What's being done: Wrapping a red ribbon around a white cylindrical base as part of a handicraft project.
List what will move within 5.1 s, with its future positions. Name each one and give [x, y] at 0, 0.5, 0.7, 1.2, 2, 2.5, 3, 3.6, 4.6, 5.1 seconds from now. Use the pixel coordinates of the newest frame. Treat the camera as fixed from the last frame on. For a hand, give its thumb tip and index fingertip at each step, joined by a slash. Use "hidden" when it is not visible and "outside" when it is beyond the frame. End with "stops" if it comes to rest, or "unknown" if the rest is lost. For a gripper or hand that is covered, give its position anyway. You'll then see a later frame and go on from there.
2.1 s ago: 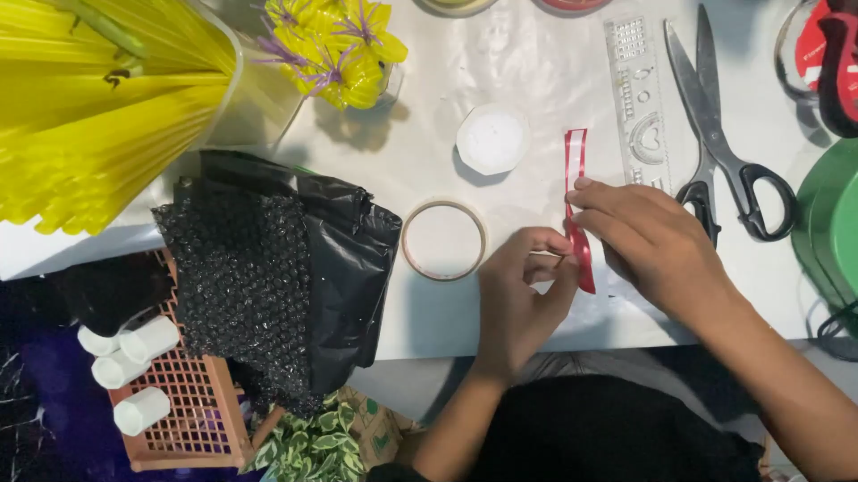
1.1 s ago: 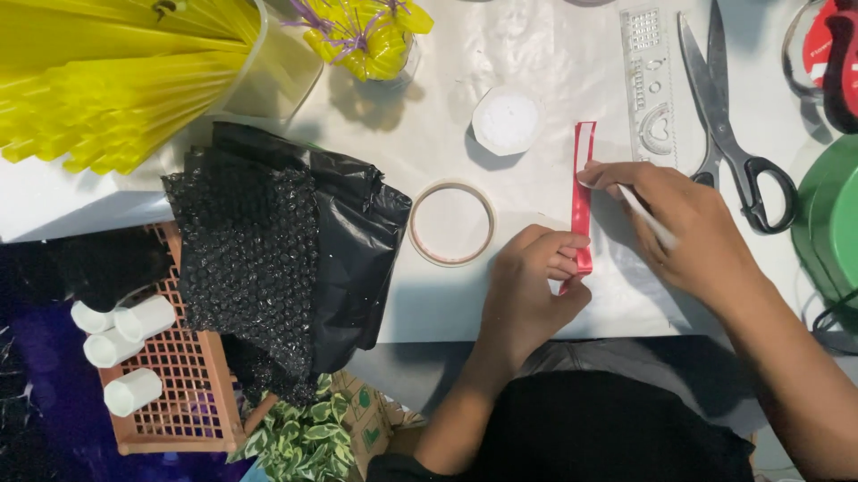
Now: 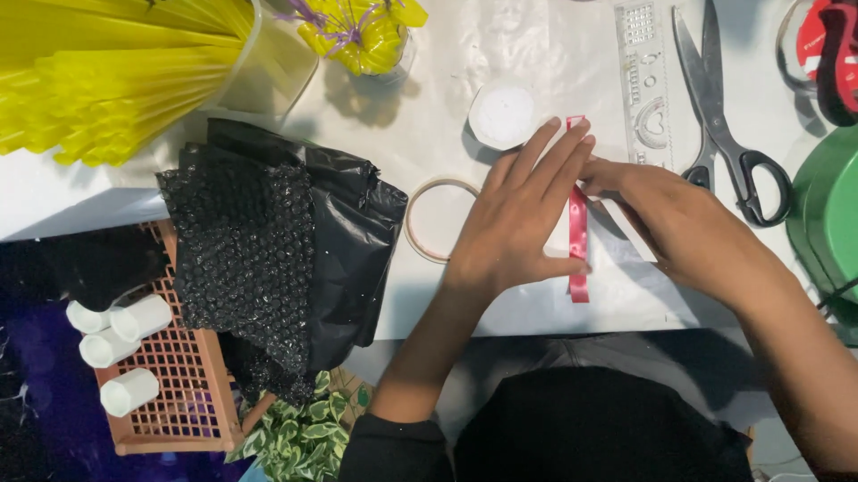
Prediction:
white double-sided tape strip: [609, 205] [602, 214] [580, 192] [593, 206] [609, 123] [609, 104] [624, 118] [590, 209] [583, 206] [582, 200]
left hand: [588, 268]/[589, 142] [586, 294]/[576, 137] [586, 293]/[575, 136] [585, 293]/[576, 133] [579, 295]/[577, 130] [582, 294]/[579, 130] [580, 295]/[573, 133] [576, 284]/[576, 130] stops
right hand: [641, 238]/[587, 188] [630, 221]/[589, 206] [598, 227]/[587, 207] [606, 231]/[602, 223] [616, 116]/[617, 111] [620, 93]/[617, 85] [639, 125]/[620, 121] [614, 242]/[616, 228] [618, 234]/[601, 237] [589, 237]/[595, 242]

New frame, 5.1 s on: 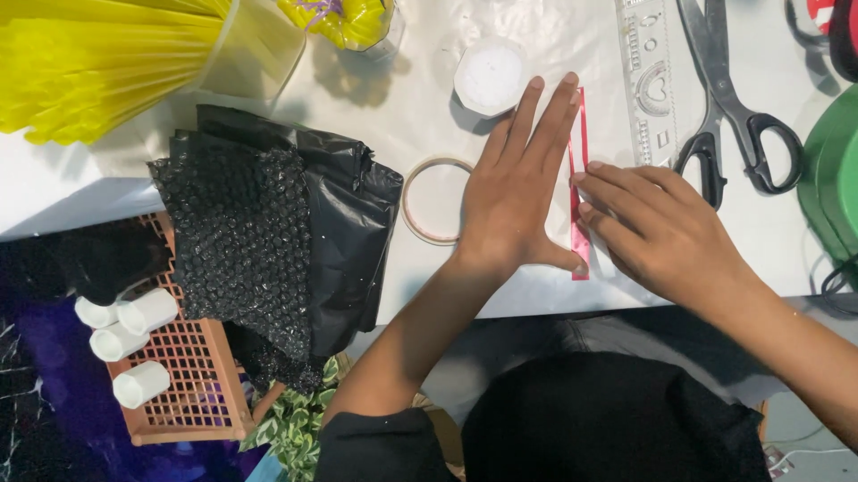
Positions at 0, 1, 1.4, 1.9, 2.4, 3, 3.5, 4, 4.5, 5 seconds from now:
white double-sided tape strip: [579, 174] [580, 186] stops
left hand: [580, 267]/[575, 97] [579, 266]/[577, 98] [579, 276]/[578, 98] [590, 279]/[575, 97] [577, 283]/[576, 101] [575, 279]/[577, 100] [569, 277]/[577, 100] [576, 286]/[575, 103] stops
right hand: [588, 212]/[594, 217] [585, 251]/[586, 244] [588, 259]/[589, 248] [586, 263]/[587, 258] [587, 260]/[586, 259] [593, 280]/[591, 275] [590, 278]/[587, 270] [587, 257]/[585, 248] [591, 191]/[589, 175] [614, 182]/[602, 175]

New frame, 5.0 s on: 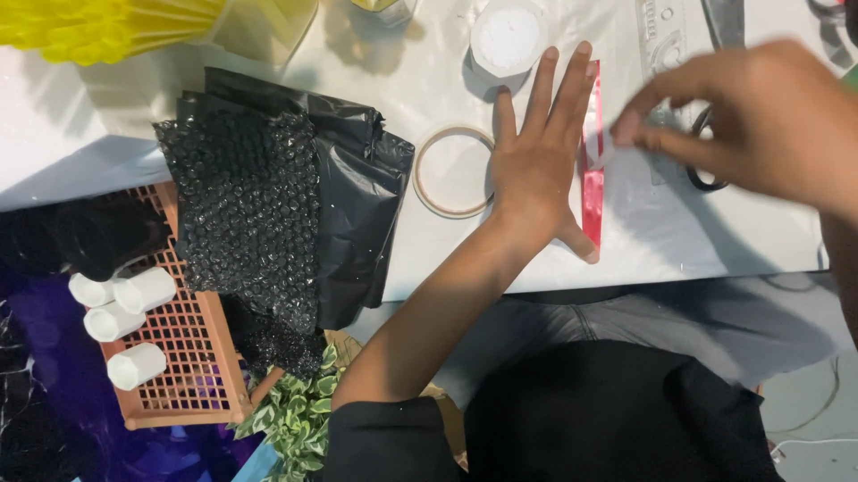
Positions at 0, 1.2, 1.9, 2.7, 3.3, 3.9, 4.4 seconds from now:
white double-sided tape strip: [597, 158] [591, 160] [594, 161] [596, 165] [598, 164] [604, 153] [601, 177]
left hand: [587, 266]/[593, 72] [576, 257]/[594, 70] [591, 270]/[592, 68] [603, 248]/[591, 73] [595, 252]/[591, 71] [599, 223]/[614, 167] [614, 242]/[618, 157]
right hand: [634, 147]/[622, 140] [604, 244]/[599, 227] [613, 241]/[607, 234] [615, 240]/[611, 228] [613, 242]/[611, 231] [616, 236]/[609, 220] [615, 238]/[615, 228]

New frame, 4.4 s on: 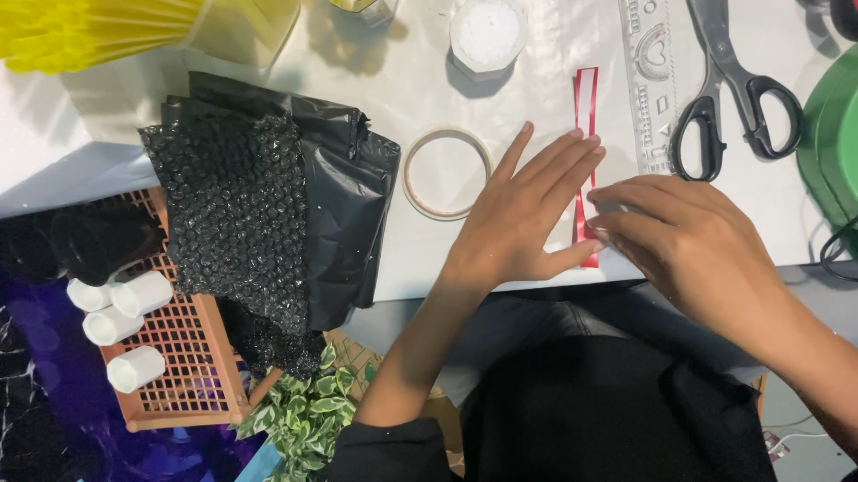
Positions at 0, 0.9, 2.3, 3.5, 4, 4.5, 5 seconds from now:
white double-sided tape strip: [587, 174] [580, 147] [586, 165] [585, 177] stops
left hand: [602, 240]/[603, 154] [598, 237]/[589, 169] [569, 253]/[555, 242] [566, 264]/[556, 272] [569, 227]/[579, 178] [604, 264]/[611, 248] [563, 290]/[582, 281]
right hand: [602, 236]/[602, 225] [594, 232]/[600, 221] [596, 219]/[591, 205] [599, 220]/[607, 213] [607, 238]/[594, 223] [606, 228]/[608, 227] [608, 228]/[585, 220]

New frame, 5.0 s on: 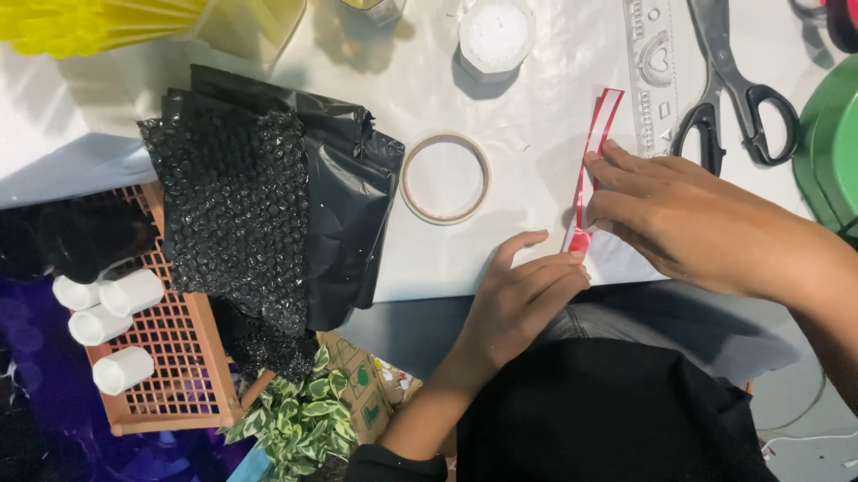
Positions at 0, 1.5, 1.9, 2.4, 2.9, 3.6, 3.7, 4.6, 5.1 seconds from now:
red satin ribbon: [586, 185] [597, 114] [595, 110] [595, 114] [594, 118] [595, 129] stops
white double-sided tape strip: [587, 185] [598, 115] [595, 112] [596, 115] [597, 118] [608, 124] [607, 124] [609, 124] [614, 119]
left hand: [568, 290]/[585, 281] [582, 210]/[583, 228] [577, 216]/[583, 222] [570, 207]/[607, 200] [560, 193]/[570, 217] [575, 227]/[600, 112] [573, 229]/[596, 112] [572, 233]/[582, 141] [579, 230]/[601, 105]
right hand: [610, 230]/[587, 222] [638, 135]/[610, 137] [640, 130]/[597, 116] [622, 118]/[604, 104] [638, 136]/[628, 157] [635, 145]/[628, 163] [633, 145]/[627, 161] [632, 142]/[625, 152] [646, 168]/[617, 154]

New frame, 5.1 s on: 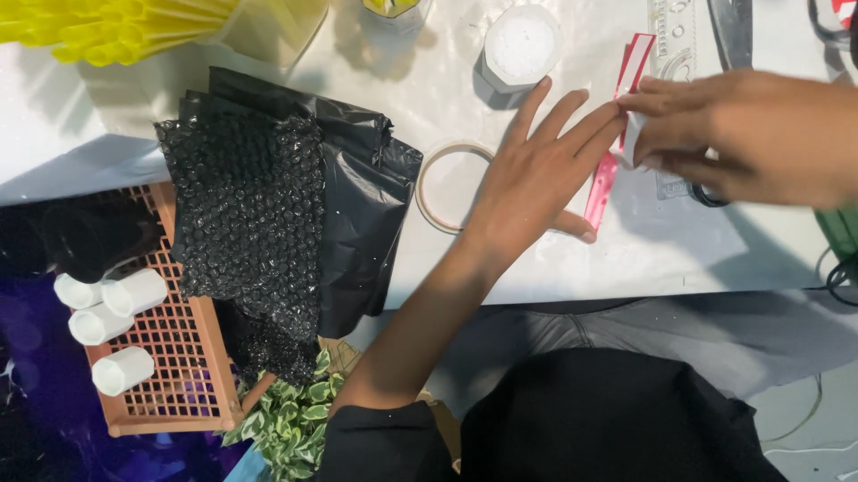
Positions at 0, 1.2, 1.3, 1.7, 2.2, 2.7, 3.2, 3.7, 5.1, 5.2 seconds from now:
left hand: [591, 240]/[620, 116] [590, 230]/[626, 85] [586, 230]/[626, 85] [588, 230]/[627, 86] [584, 231]/[629, 84] [589, 233]/[628, 85] [583, 211]/[630, 81] [567, 210]/[629, 80] [587, 218]/[632, 82] [590, 218]/[632, 82]
right hand: [663, 180]/[634, 166] [612, 211]/[610, 213] [614, 211]/[610, 214] [615, 209]/[615, 211] [615, 220]/[620, 211] [621, 214]/[620, 204] [624, 215]/[606, 204] [621, 211]/[610, 213] [612, 205]/[604, 213] [613, 206]/[604, 214]

